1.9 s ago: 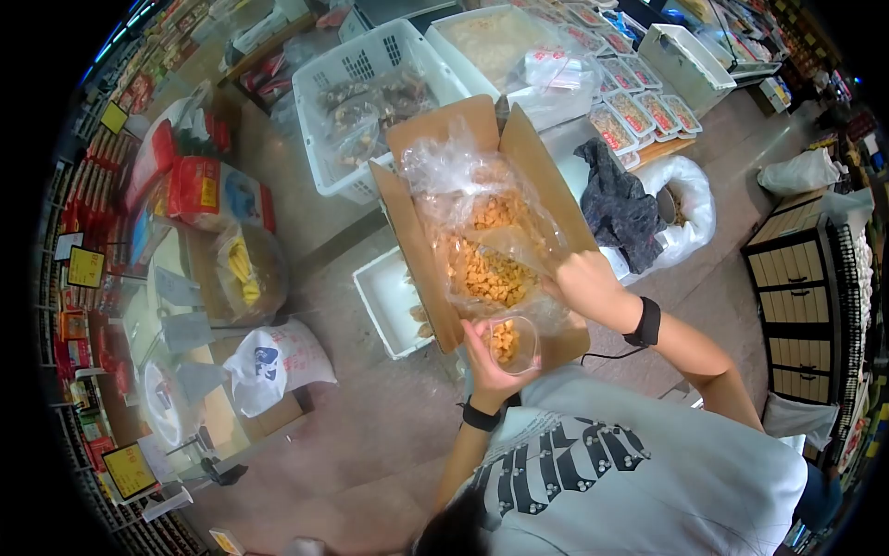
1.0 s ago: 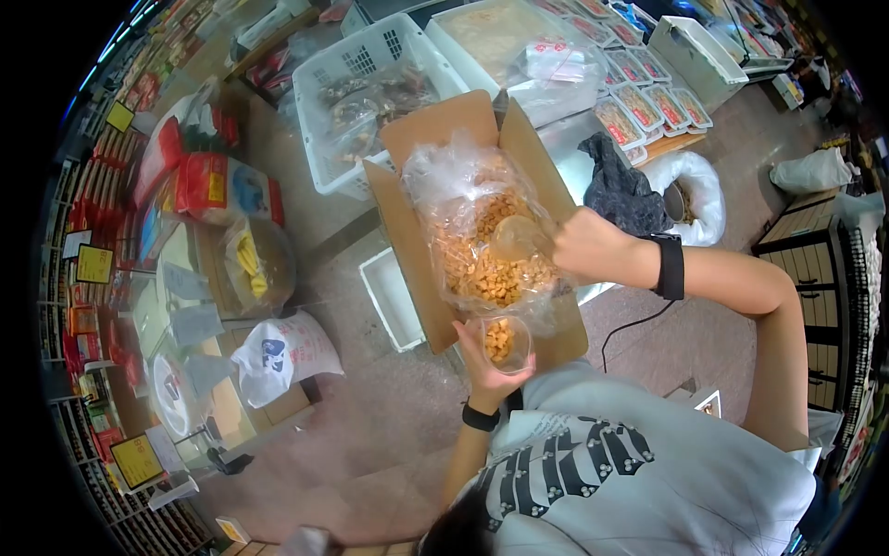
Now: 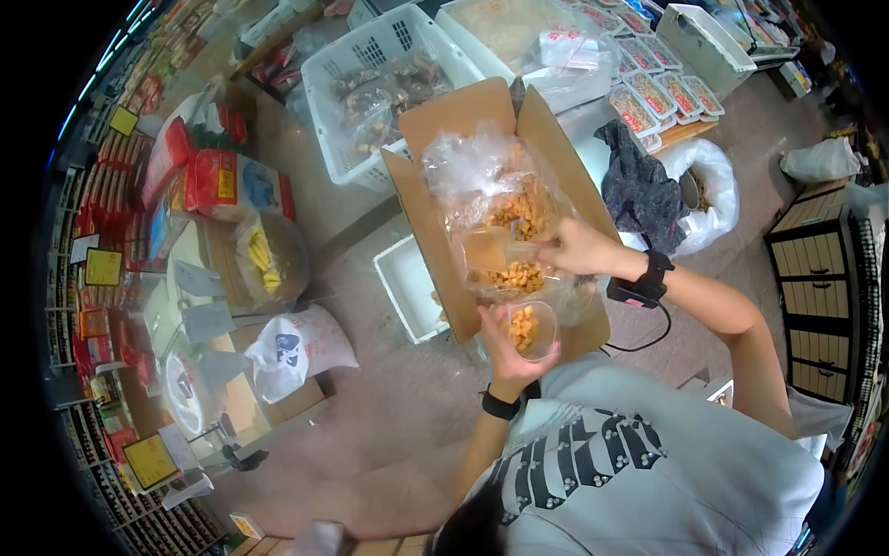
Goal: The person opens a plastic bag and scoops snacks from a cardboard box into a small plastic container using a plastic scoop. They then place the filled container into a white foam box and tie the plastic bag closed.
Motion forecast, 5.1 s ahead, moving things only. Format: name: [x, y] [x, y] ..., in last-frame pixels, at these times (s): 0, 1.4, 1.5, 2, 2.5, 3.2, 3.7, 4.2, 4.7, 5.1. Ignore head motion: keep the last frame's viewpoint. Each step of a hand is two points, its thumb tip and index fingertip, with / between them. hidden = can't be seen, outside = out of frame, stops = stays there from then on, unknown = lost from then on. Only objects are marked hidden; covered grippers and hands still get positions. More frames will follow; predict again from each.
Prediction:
clear plastic scoop: [499, 252] [534, 277] [535, 275] [547, 279] [597, 258] [576, 314] [556, 331] [557, 237] [514, 240] [516, 263]
left hand: [556, 348]/[477, 306] [555, 344]/[482, 300] [555, 344]/[482, 301] [553, 341]/[484, 300] [560, 329]/[492, 293] [554, 332]/[487, 285] [549, 334]/[479, 292] [546, 337]/[472, 297] [549, 342]/[474, 301] [547, 344]/[475, 298]
right hand: [539, 256]/[536, 250] [551, 287]/[548, 293] [556, 284]/[551, 293] [593, 294]/[581, 292] [676, 273]/[657, 268] [643, 290]/[656, 299] [614, 324]/[634, 309] [601, 251]/[613, 243] [549, 260]/[550, 252] [540, 275]/[544, 267]

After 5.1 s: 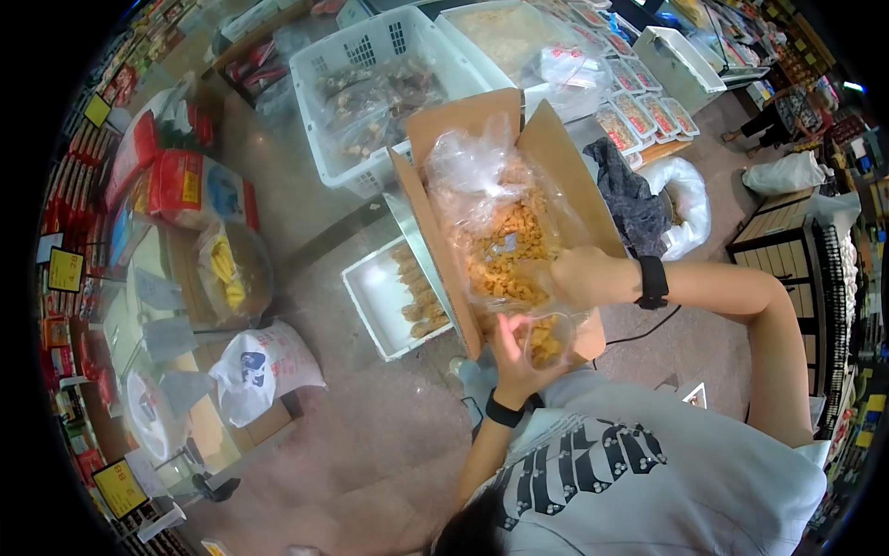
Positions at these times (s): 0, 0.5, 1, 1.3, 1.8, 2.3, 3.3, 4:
clear plastic scoop: [533, 275] [533, 290] [528, 300] [523, 290] [524, 295] [544, 287] [606, 333] [597, 362]
left hand: [562, 355]/[496, 311] [567, 357]/[495, 313] [561, 356]/[494, 316] [562, 358]/[494, 317] [564, 353]/[488, 317] [563, 353]/[493, 314] [563, 347]/[509, 300] [565, 354]/[536, 317]
right hand: [560, 286]/[560, 279] [555, 300]/[566, 296] [557, 312]/[560, 307] [555, 302]/[564, 301] [565, 298]/[555, 301] [600, 302]/[587, 303] [670, 310]/[662, 308] [642, 352]/[664, 341]

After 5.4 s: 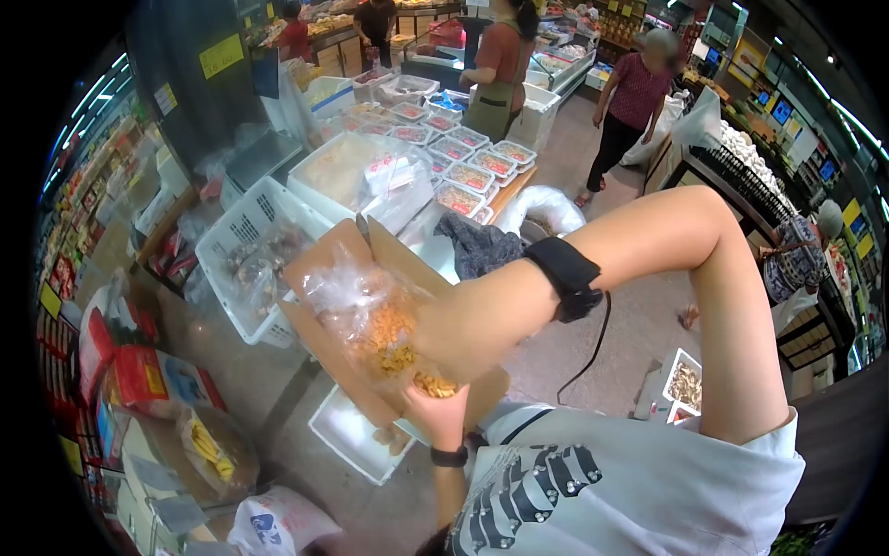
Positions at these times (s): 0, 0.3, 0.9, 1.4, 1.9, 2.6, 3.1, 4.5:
clear plastic scoop: [425, 359] [421, 355] [421, 349] [438, 339] [413, 327] [411, 351] [416, 352] [436, 320]
right hand: [459, 371]/[467, 355] [452, 375]/[455, 359] [447, 353]/[450, 338] [476, 300]/[484, 290] [435, 325]/[440, 323] [429, 363]/[442, 356] [433, 365]/[432, 360] [492, 309]/[485, 318]

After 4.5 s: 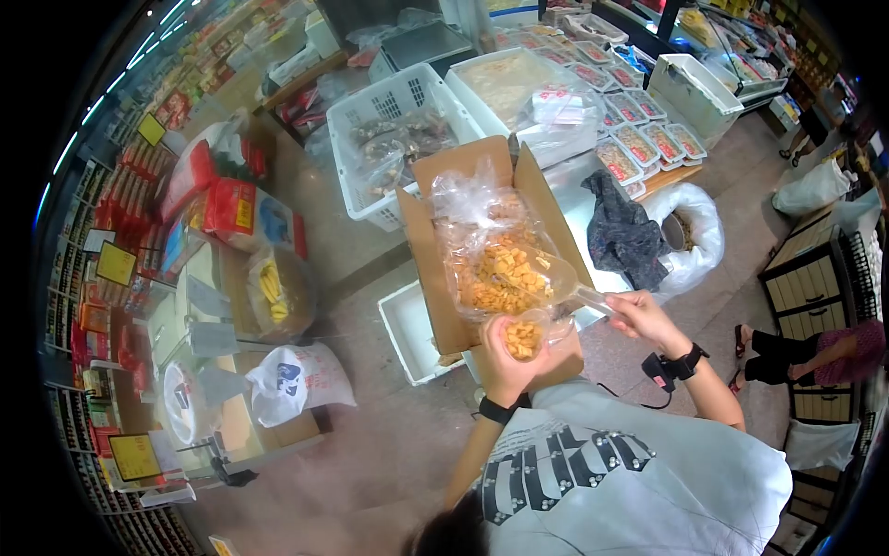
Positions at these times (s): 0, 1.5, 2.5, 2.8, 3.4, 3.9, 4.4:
clear plastic scoop: [550, 281] [526, 316] [533, 280] [513, 273] [509, 303] [522, 294] [562, 312]
right hand: [608, 300]/[597, 303] [592, 310]/[617, 302] [607, 289]/[628, 284] [535, 285]/[548, 282] [522, 307]/[530, 307] [577, 301]/[570, 307] [651, 324]/[643, 311]

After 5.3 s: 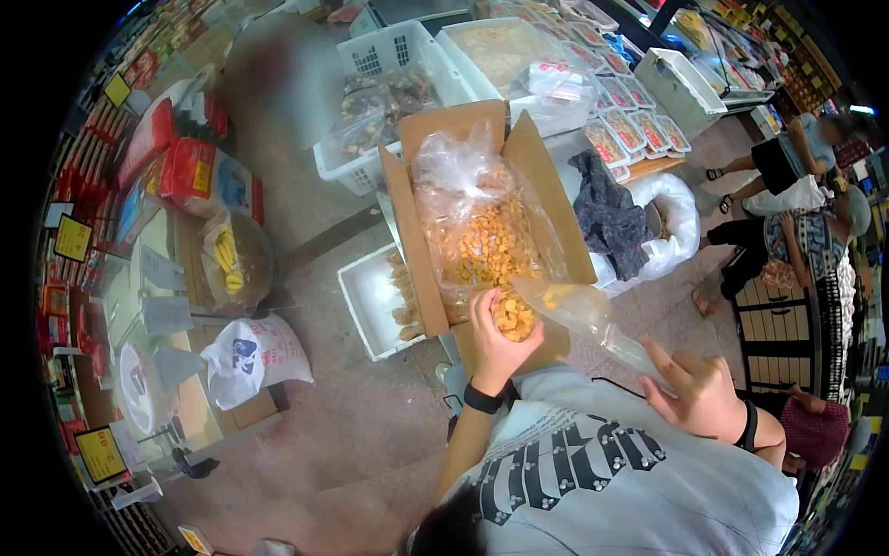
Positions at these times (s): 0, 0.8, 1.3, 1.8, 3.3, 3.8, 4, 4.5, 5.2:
clear plastic scoop: [582, 314] [522, 283] [536, 298] [536, 298] [536, 298] hidden hidden hidden hidden
left hand: [536, 322]/[496, 290] [529, 334]/[490, 300] [524, 349]/[495, 295] [487, 332]/[506, 304] [480, 318]/[480, 313] [475, 324]/[475, 320] [468, 313]/[467, 308] [474, 290]/[474, 289] [474, 318]/[471, 314]
right hand: [648, 383]/[650, 341] [552, 304]/[551, 282] [536, 354]/[541, 338] [533, 350]/[537, 343] [552, 328]/[551, 325] [549, 329]/[550, 322] [559, 308]/[561, 303] [553, 288]/[548, 289] [540, 325]/[544, 314]

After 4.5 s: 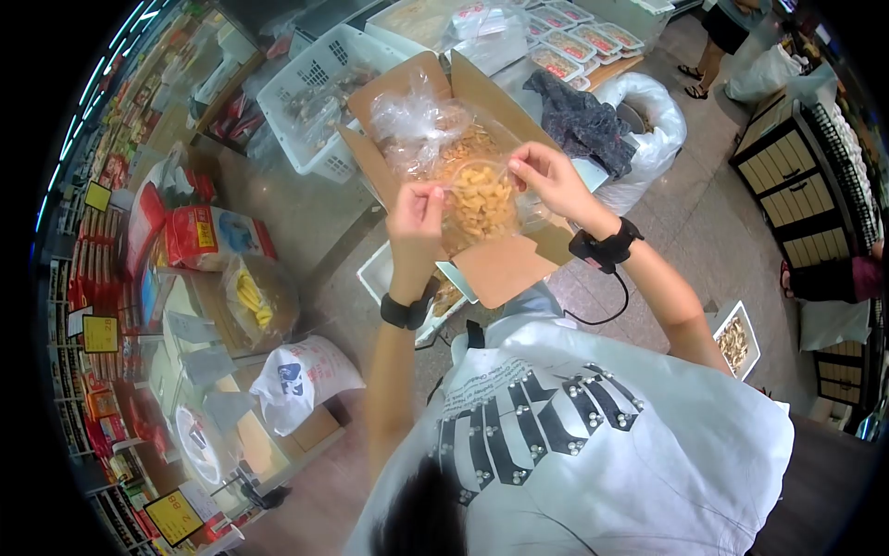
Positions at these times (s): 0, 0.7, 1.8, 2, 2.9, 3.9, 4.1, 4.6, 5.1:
small clear plastic snack pouch: [482, 199] [485, 223] [492, 223] [496, 223] stops
left hand: [436, 191]/[437, 192] [450, 223]/[446, 220] [453, 229]/[449, 226] [463, 231]/[461, 225] [456, 229]/[451, 226] [472, 230]/[471, 223] [478, 227]/[475, 221] stops
right hand: [511, 166]/[510, 171] [515, 207]/[516, 198] [535, 209]/[535, 204] [537, 218]/[536, 211] [531, 221]/[531, 213] [530, 223]/[532, 215] [527, 222]/[529, 215] [520, 220]/[522, 212] [518, 221]/[524, 213]

